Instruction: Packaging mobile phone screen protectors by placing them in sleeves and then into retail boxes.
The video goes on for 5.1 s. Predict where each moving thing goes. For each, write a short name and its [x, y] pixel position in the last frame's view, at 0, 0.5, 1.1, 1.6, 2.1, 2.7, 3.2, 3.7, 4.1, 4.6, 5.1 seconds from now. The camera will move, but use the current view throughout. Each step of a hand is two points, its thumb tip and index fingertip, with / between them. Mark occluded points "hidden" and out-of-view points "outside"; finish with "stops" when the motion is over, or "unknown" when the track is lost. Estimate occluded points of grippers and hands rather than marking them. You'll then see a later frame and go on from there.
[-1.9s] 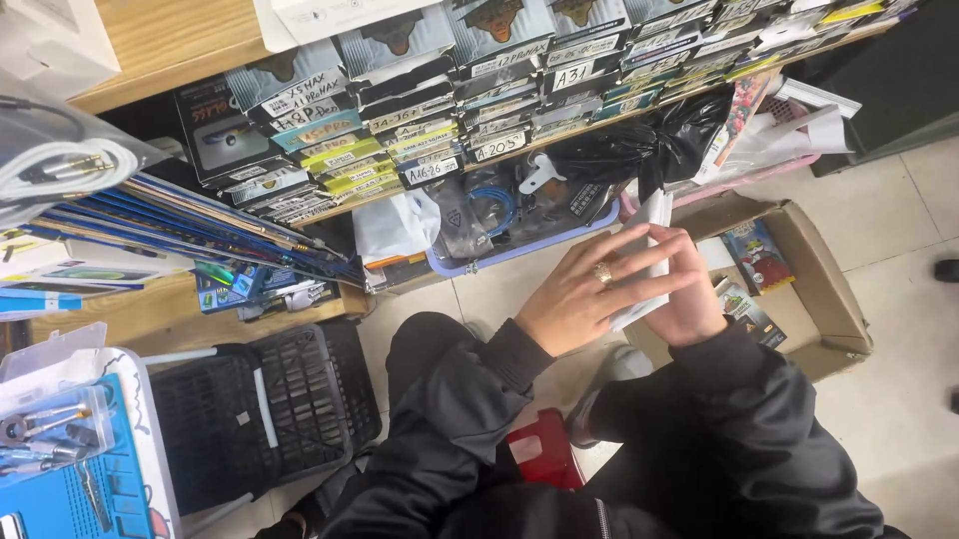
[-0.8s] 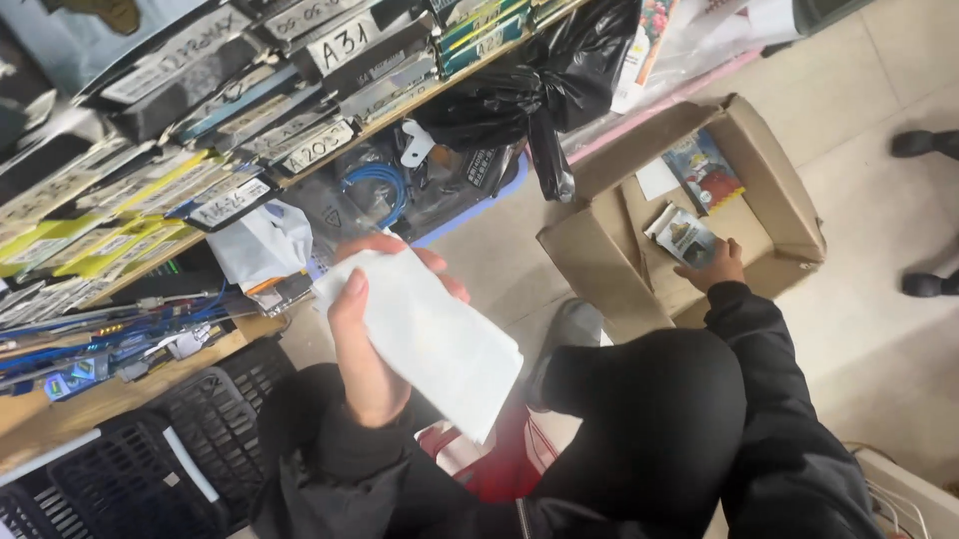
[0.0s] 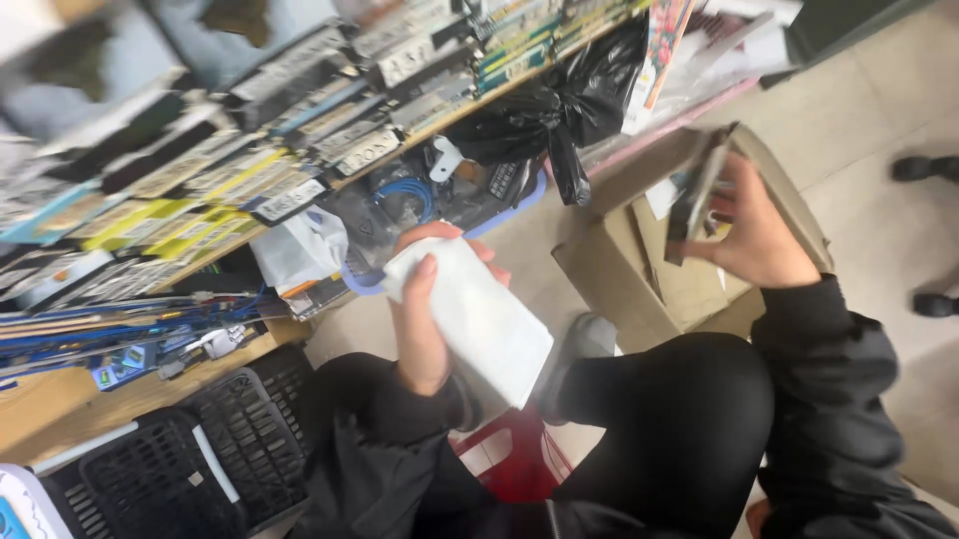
stack of white protector sleeves: [472, 317] [415, 319] [410, 304] [420, 303] [457, 274] hidden hidden hidden hidden hidden hidden
silver-black Anti-Static retail box: [700, 195] [543, 274] [550, 279] [541, 281] [537, 260] [518, 258] stops
left hand: [436, 259]/[455, 239] [356, 299]/[361, 248] [345, 282]/[351, 239] [423, 283]/[414, 245] [418, 298]/[433, 201] [451, 262]/[408, 223] [420, 260]/[418, 228] [460, 262]/[427, 229] [452, 271]/[441, 231] [447, 268]/[435, 242] [441, 265]/[437, 234]
right hand: [668, 253]/[704, 157] [547, 330]/[498, 236] [561, 352]/[513, 251] [537, 360]/[493, 242] [524, 336]/[501, 215] [517, 313]/[496, 207] [513, 307]/[499, 200] [511, 313]/[486, 207] [508, 310]/[493, 199] stops

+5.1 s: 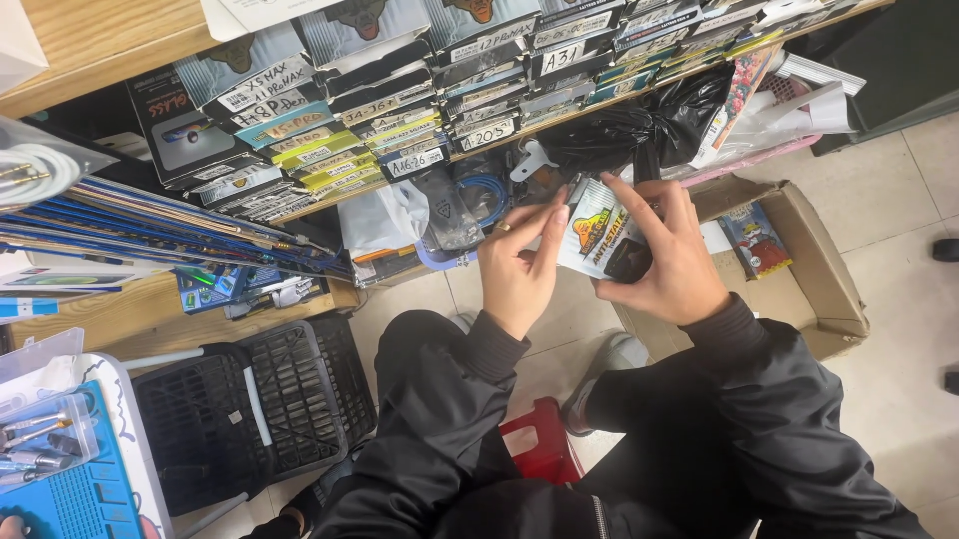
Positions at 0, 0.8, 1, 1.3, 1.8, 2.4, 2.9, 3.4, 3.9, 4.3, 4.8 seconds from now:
silver-black Anti-Static retail box: [607, 234] [635, 203] [623, 212] [630, 196] [861, 248] [775, 236] [765, 236] [762, 253] stops
black HD Glass retail box: [174, 127] [174, 127] [174, 127] [174, 127] [174, 127] [174, 127] [174, 127] [174, 127] [182, 152] [162, 159] [483, 318]
left hand: [565, 216]/[566, 191] [604, 252]/[595, 210] [612, 250]/[569, 177] [553, 204]/[548, 187] [576, 224]/[585, 203] [608, 223]/[606, 212] [596, 231]/[599, 222] [265, 225]/[242, 185] [265, 223]/[227, 190] [221, 225]/[194, 201] [394, 388]/[388, 361]
right hand: [596, 280]/[609, 178] [600, 252]/[653, 147] [595, 261]/[635, 158] [665, 216]/[703, 166] [858, 279]/[859, 276] [773, 262]/[780, 272] [774, 269]/[795, 268] [769, 197]/[757, 177] [614, 255]/[607, 241] [617, 259]/[611, 243] [613, 294]/[581, 209]

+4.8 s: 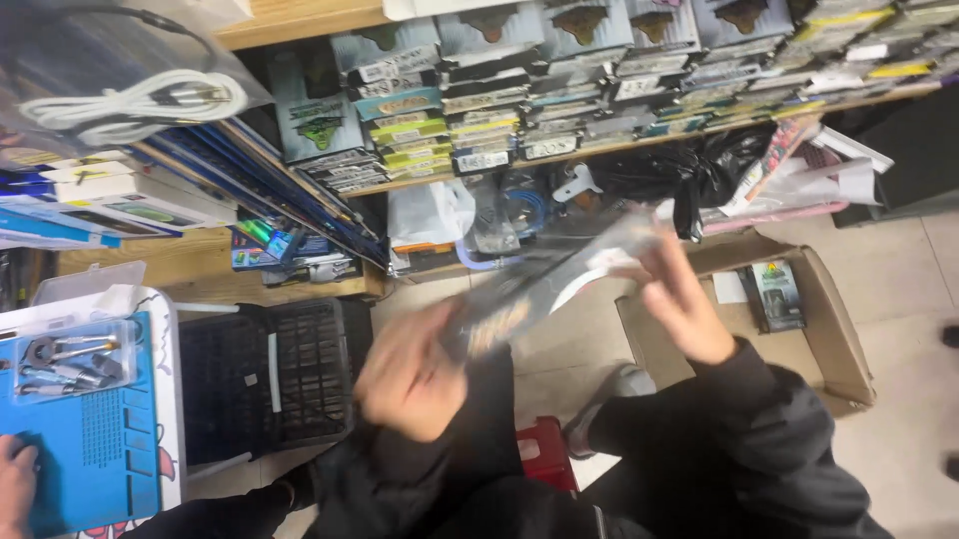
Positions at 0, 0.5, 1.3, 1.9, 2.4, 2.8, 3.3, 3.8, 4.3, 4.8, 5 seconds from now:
black HD Glass retail box: [547, 284] [726, 234] [718, 237] [718, 227] [706, 222] [707, 218] [703, 218] [817, 186] outside [800, 361] [794, 339]
thin bunch of white protector sleeves: hidden hidden hidden hidden hidden hidden hidden [604, 254] [637, 240] [633, 251] [637, 252]
left hand: [464, 329]/[459, 307] [619, 237]/[619, 224] [619, 248]/[615, 240] [599, 233]/[598, 224] [600, 238]/[597, 202] [599, 242]/[609, 223] [601, 244]/[622, 237] [599, 231]/[612, 232] [588, 226]/[586, 218] [594, 227]/[588, 222] [596, 227]/[586, 223]
right hand: [662, 283]/[636, 214] [809, 224]/[775, 238] [799, 231]/[768, 247] [803, 224]/[772, 247] [776, 235]/[789, 198] [702, 250]/[774, 162] [680, 275]/[766, 170] [842, 260]/[914, 165] outside [808, 385]/[797, 394] [834, 394]/[843, 409]

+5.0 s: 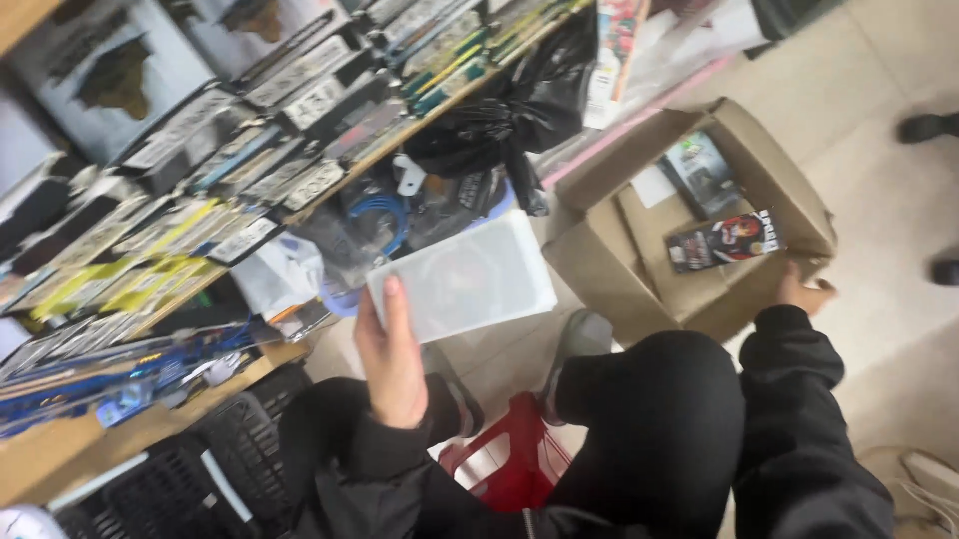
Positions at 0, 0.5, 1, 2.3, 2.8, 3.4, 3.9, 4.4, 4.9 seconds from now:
thin bunch of white protector sleeves: [465, 279] [479, 342] [390, 343] [436, 332] [454, 339] [454, 353] [440, 335] [416, 376] [417, 399]
HD Glass screen protector: hidden hidden hidden hidden [478, 217] [511, 197] [594, 138] [468, 244] [444, 264]
left hand: [388, 287]/[395, 266] [419, 315]/[403, 271] [319, 329]/[383, 278] [447, 358]/[439, 334] [460, 359]/[451, 352] [455, 369]/[451, 372] [423, 344]/[438, 312] [419, 358]/[434, 366] [419, 361]/[436, 369]
right hand: [797, 260]/[811, 271] [535, 310]/[509, 285] [409, 334]/[423, 222] [473, 238]/[468, 207] [501, 213]/[489, 219] [536, 178]/[518, 186] [639, 139]/[628, 128] [492, 198]/[475, 187] [498, 213]/[528, 140]

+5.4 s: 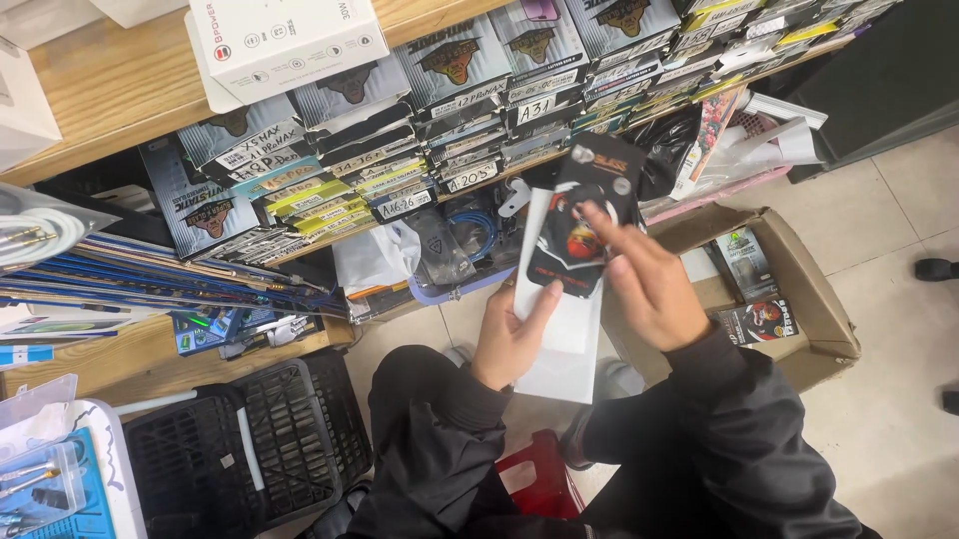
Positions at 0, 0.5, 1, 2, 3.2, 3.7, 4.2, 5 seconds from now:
thin bunch of white protector sleeves: [559, 314] [551, 307] [579, 332] [559, 311] [567, 324] [562, 315] [574, 335] [555, 309]
HD Glass screen protector: [586, 214] [569, 205] [628, 244] [582, 208] [611, 230] [594, 215] [624, 251] [571, 207]
left hand: [564, 281]/[564, 296] [550, 276]/[552, 281] [590, 310]/[592, 314] [559, 281]/[561, 274] [582, 296]/[575, 309] [569, 289]/[569, 293] [595, 310]/[590, 318] [550, 275]/[550, 278]
right hand: [620, 259]/[590, 213] [635, 269]/[559, 267] [752, 215]/[674, 167] [608, 269]/[550, 277] [626, 254]/[579, 223] [593, 283]/[543, 282] [733, 207]/[652, 180] [608, 285]/[541, 277]

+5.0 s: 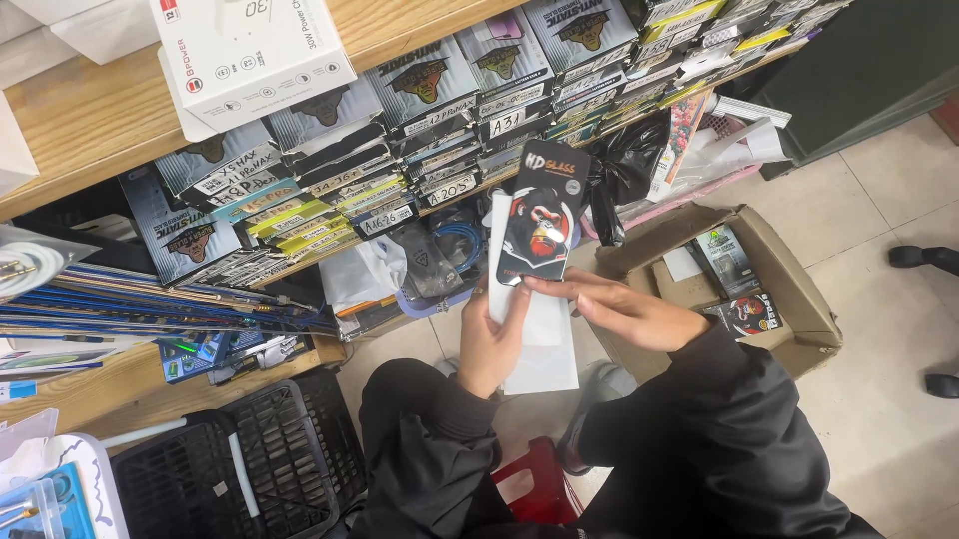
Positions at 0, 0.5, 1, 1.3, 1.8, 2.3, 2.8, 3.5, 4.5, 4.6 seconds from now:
thin bunch of white protector sleeves: [535, 314] [546, 329] [543, 322] [535, 314] [540, 318] [553, 336] [543, 321] [551, 333] [542, 321] [543, 320]
HD Glass screen protector: [542, 214] [581, 235] [566, 227] [544, 216] [561, 226] [590, 246] [563, 228] [592, 247] [562, 230] [561, 228]
left hand: [528, 281]/[529, 284] [557, 301]/[556, 304] [544, 291]/[543, 302] [525, 283]/[529, 291] [539, 291]/[542, 292] [566, 306]/[559, 319] [544, 284]/[544, 302] [567, 302]/[561, 320] [543, 289]/[545, 300] [543, 287]/[545, 295]
right hand: [580, 287]/[518, 284] [688, 218]/[606, 199] [621, 246]/[576, 204] [580, 284]/[531, 259] [615, 247]/[553, 250] [649, 218]/[630, 171] [570, 266]/[523, 264] [665, 217]/[571, 228] [573, 273]/[527, 256] [571, 279]/[525, 268]

